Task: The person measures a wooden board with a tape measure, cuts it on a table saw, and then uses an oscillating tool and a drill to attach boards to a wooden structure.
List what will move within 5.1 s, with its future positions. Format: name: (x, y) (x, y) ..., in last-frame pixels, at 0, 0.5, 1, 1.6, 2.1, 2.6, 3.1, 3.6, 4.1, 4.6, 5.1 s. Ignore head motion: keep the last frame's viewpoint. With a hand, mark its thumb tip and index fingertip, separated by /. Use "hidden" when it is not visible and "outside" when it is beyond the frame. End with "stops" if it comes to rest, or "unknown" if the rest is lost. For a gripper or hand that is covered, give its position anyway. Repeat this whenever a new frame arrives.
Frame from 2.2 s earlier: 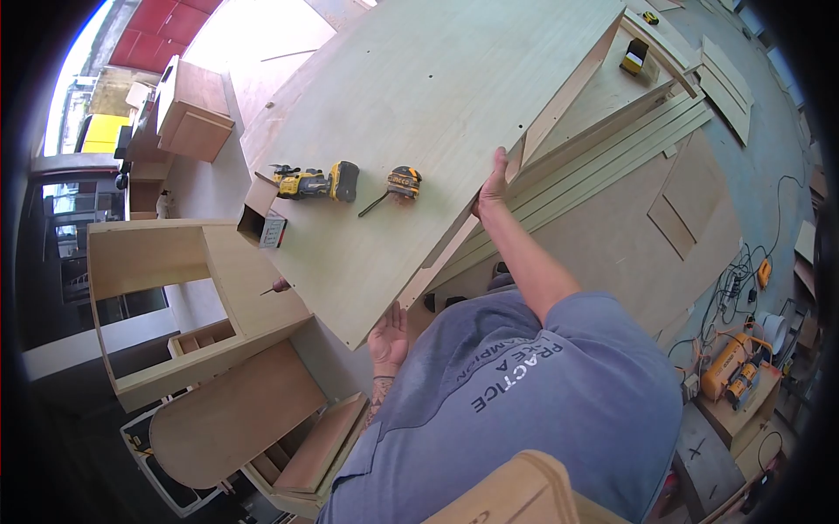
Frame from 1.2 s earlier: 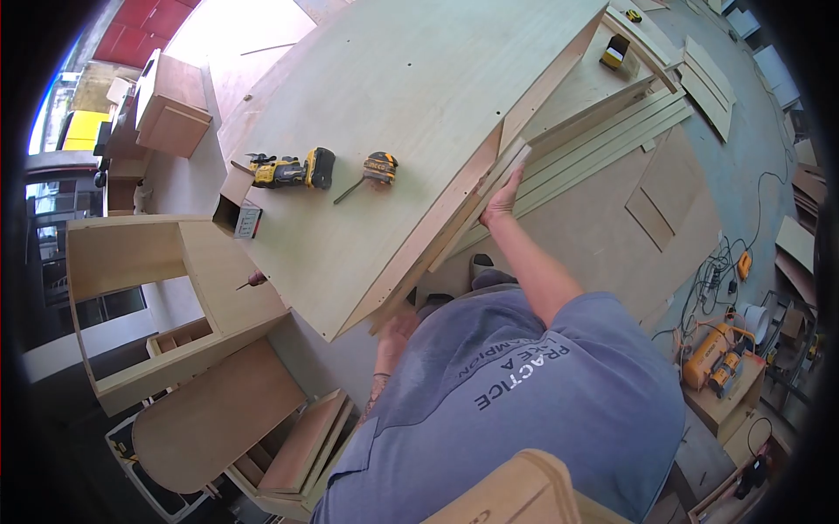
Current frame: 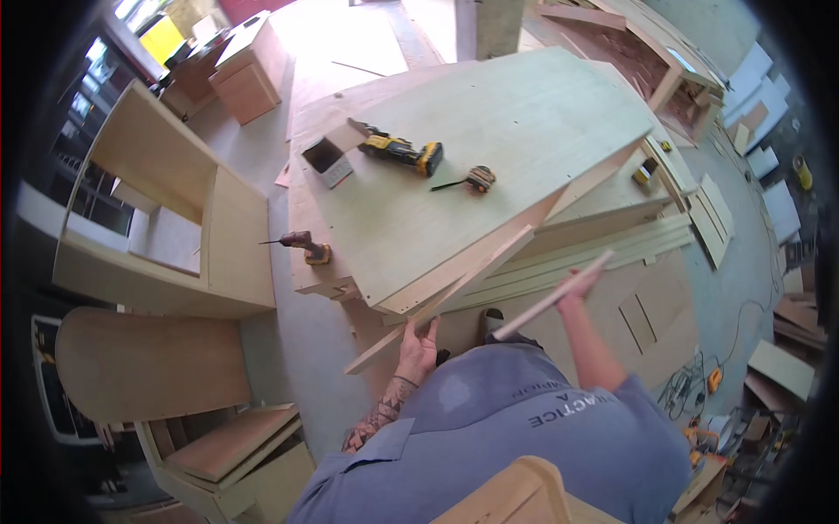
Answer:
long plywood strip: (446, 296) (474, 262) (493, 244) (483, 243) (460, 260) (480, 246) hidden hidden hidden hidden hidden
short plywood strip: (554, 296) (516, 248) (522, 232) (519, 225) (517, 227) (516, 225) (532, 214) (531, 213) (524, 215) (526, 214) (515, 225)
left hand: (408, 317)/(418, 312) (445, 275)/(457, 276) (455, 256)/(466, 261) (423, 279)/(429, 273) (420, 281)/(420, 275) (416, 285)/(416, 272) (396, 293)/(415, 279) (414, 283)/(422, 276) (418, 282)/(424, 272) (411, 284)/(414, 275) (413, 287)/(414, 275)
right hand: (602, 264)/(580, 260) (555, 220)/(527, 217) (561, 210)/(533, 210) (562, 199)/(534, 190) (559, 190)/(525, 180) (564, 189)/(538, 179) (561, 193)/(533, 185) (560, 193)/(531, 185) (557, 195)/(529, 189) (560, 192)/(530, 186) (561, 189)/(537, 179)

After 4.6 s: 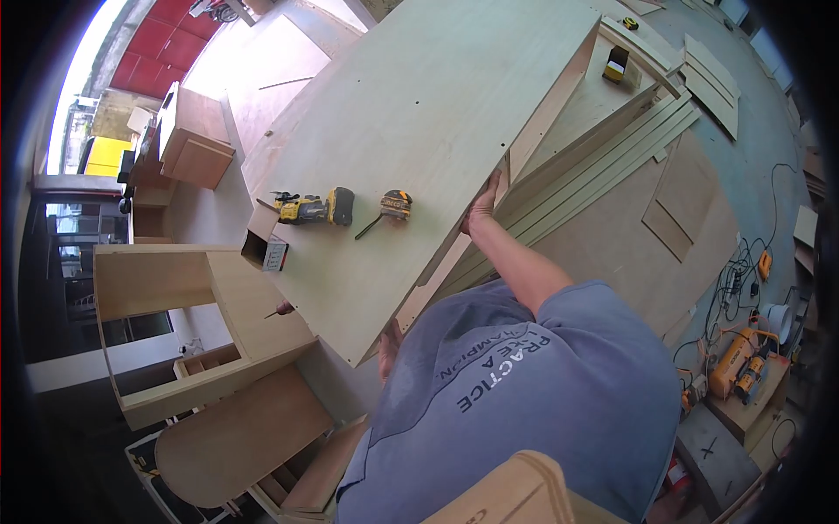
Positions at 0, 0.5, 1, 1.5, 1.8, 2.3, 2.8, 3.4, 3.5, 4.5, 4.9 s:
short plywood strip: (471, 210) (461, 230) (462, 226) (460, 229) (459, 229) (462, 230) (462, 229) (458, 232) (459, 230) (468, 220) (467, 219)
right hand: (499, 169)/(467, 168) (497, 167)/(469, 160) (492, 165)/(459, 161) (491, 165)/(457, 162) (491, 165)/(457, 161) (496, 165)/(464, 158) (499, 169)/(465, 164) (488, 165)/(452, 159) (491, 166)/(459, 159) (501, 169)/(470, 165) (501, 169)/(468, 166)

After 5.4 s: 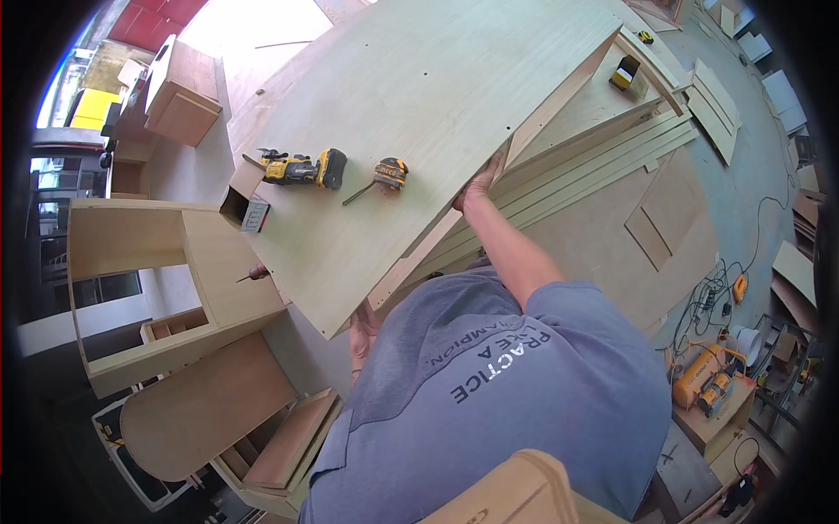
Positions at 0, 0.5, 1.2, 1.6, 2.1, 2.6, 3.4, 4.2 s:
red and yellow cordless drill: (258, 272) (258, 272) (258, 272) (258, 272) (258, 272) (258, 272) (258, 272) (252, 294)
left hand: (349, 311)/(355, 297) (350, 310)/(356, 298) (353, 312)/(361, 302) (370, 319)/(378, 313) (369, 334)/(374, 333) (361, 345)/(374, 341) (199, 232)/(203, 237) (233, 292)/(235, 296)

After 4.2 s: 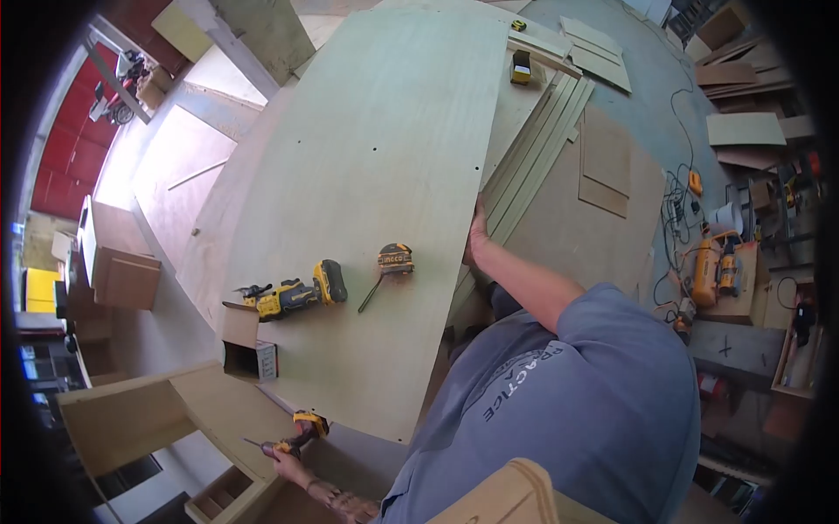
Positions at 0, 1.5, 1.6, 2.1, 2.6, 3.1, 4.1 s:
red and yellow cordless drill: (296, 439) (329, 383) stops
left hand: (275, 445)/(279, 448) (293, 423)/(258, 395) (271, 418)/(245, 399) (236, 365)/(227, 358) (241, 364)/(240, 360) (284, 267)/(286, 272) (279, 377)/(273, 360)

